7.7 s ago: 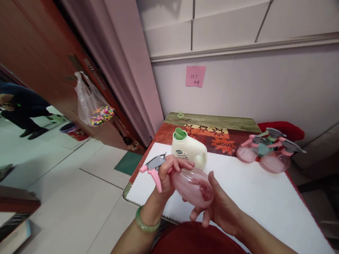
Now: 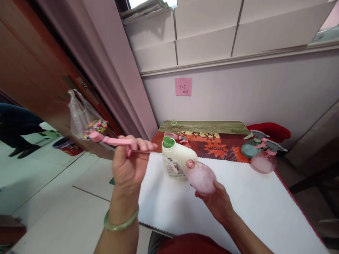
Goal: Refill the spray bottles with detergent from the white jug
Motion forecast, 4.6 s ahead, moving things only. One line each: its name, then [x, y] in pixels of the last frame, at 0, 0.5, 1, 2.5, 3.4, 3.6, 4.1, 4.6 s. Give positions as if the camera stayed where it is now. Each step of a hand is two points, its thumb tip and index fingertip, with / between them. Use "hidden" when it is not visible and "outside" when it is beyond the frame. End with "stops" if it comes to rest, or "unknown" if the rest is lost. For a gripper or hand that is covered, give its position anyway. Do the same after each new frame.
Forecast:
translucent pink spray bottle: [202, 177] [200, 150] hidden [182, 135] [173, 128] [171, 128] [169, 126] [174, 126]
grey and pink spray head with tube: [110, 142] [144, 179] stops
left hand: [123, 137]/[132, 154] [149, 173]/[148, 183] [148, 177]/[148, 185] [148, 177]/[149, 185] [149, 177]/[149, 184] [149, 177]/[149, 183] stops
right hand: [212, 178]/[201, 174] [206, 147]/[202, 141] unknown

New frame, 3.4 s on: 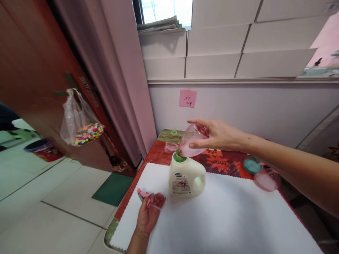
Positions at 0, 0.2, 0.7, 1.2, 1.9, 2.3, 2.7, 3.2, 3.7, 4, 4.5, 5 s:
translucent pink spray bottle: [193, 140] [191, 140] [189, 138] [194, 139] [196, 138] [197, 139] [207, 144] [218, 206] [221, 213] [210, 207] [205, 210] [202, 215]
grey and pink spray head with tube: [144, 196] [144, 196] [144, 195] [144, 195] [144, 196] [144, 195] [145, 196] [139, 176] [139, 173] [160, 174] [166, 176] [165, 179]
left hand: [150, 193]/[150, 202] [150, 193]/[150, 201] [151, 193]/[152, 199] [150, 193]/[153, 198] [151, 193]/[153, 198] [151, 192]/[153, 199] [151, 191]/[153, 198] [147, 172]/[149, 185] [146, 169]/[151, 182] [170, 172]/[175, 179] [180, 175]/[188, 179] [177, 179]/[183, 183]
right hand: [190, 144]/[188, 122] [185, 146]/[186, 126] [184, 145]/[184, 127] [189, 143]/[190, 128] [192, 142]/[193, 129] [193, 142]/[195, 130] [207, 141]/[206, 135] [225, 215]/[220, 187] [222, 237]/[231, 196] [210, 230]/[220, 191] [197, 219]/[210, 212] [200, 219]/[202, 228]

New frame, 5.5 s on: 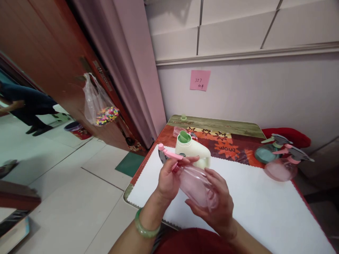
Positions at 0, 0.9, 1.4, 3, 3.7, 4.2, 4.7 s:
translucent pink spray bottle: [197, 186] [193, 186] [191, 184] hidden [183, 132] [183, 132] hidden
grey and pink spray head with tube: [167, 154] [161, 154] [160, 154] hidden [197, 138] [197, 138] hidden
translucent pink spray bottle: [280, 169] [280, 169] [280, 169] hidden [282, 165] [285, 169] [236, 191]
grey and pink spray head with tube: [296, 154] [296, 154] [296, 154] hidden [299, 149] [304, 155] [227, 156]
left hand: [178, 156]/[188, 163] [174, 157]/[182, 164] [172, 157]/[178, 166] unknown
right hand: [189, 198]/[207, 178] [188, 203]/[201, 169] [189, 209]/[200, 172] [223, 188]/[216, 190] [268, 165]/[304, 171] [265, 165]/[301, 166] [220, 201]/[223, 170]

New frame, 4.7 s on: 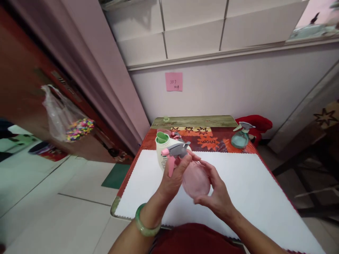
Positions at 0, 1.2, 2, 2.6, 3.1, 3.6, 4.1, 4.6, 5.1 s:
translucent pink spray bottle: [195, 179] [180, 196] [202, 176] [191, 139] [187, 135] [185, 132] [182, 129] [179, 125] [170, 121]
grey and pink spray head with tube: [175, 151] [152, 167] [96, 184] [131, 193] [133, 191] stops
left hand: [188, 155]/[193, 155] [166, 165]/[171, 179] [105, 163]/[120, 172] [142, 180]/[149, 186] [145, 180]/[152, 185] stops
right hand: [195, 192]/[199, 163] [193, 184]/[173, 194] [203, 188]/[205, 169] [188, 150]/[195, 132] [184, 146]/[187, 128] [183, 143]/[183, 124] [181, 142]/[179, 120] [177, 139]/[174, 117] [169, 132]/[158, 110]

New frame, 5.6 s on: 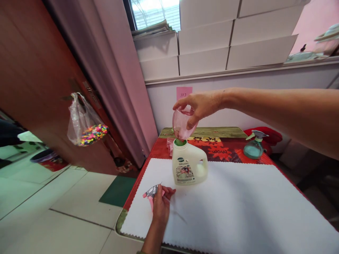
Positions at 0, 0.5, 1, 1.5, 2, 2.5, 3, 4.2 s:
translucent pink spray bottle: [184, 123] [185, 122] [195, 121] [218, 187] [217, 204] [211, 210] [208, 204] [205, 217]
grey and pink spray head with tube: [152, 192] [152, 192] [152, 192] [138, 185] [147, 186] [165, 188] stops
left hand: [160, 185]/[166, 192] [160, 185]/[166, 192] [161, 185]/[166, 192] [139, 171]/[150, 179] [151, 170]/[164, 177] [168, 174]/[184, 180] [171, 176]/[188, 183] [179, 181]/[190, 194]
right hand: [187, 129]/[173, 112] [188, 129]/[174, 111] [199, 129]/[189, 112] [227, 195]/[224, 170] [221, 221]/[223, 187] [209, 224]/[225, 202] [204, 215]/[216, 210] [212, 192]/[192, 234]

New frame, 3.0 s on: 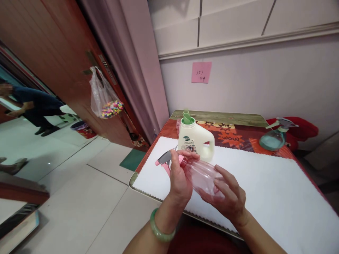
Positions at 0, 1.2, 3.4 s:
translucent pink spray bottle: [204, 178] [200, 187] [171, 138]
left hand: [172, 148]/[188, 157] [178, 152]/[188, 166] [173, 142]/[175, 132]
right hand: [200, 187]/[211, 184] [211, 170]/[186, 198] [210, 176]/[210, 172]

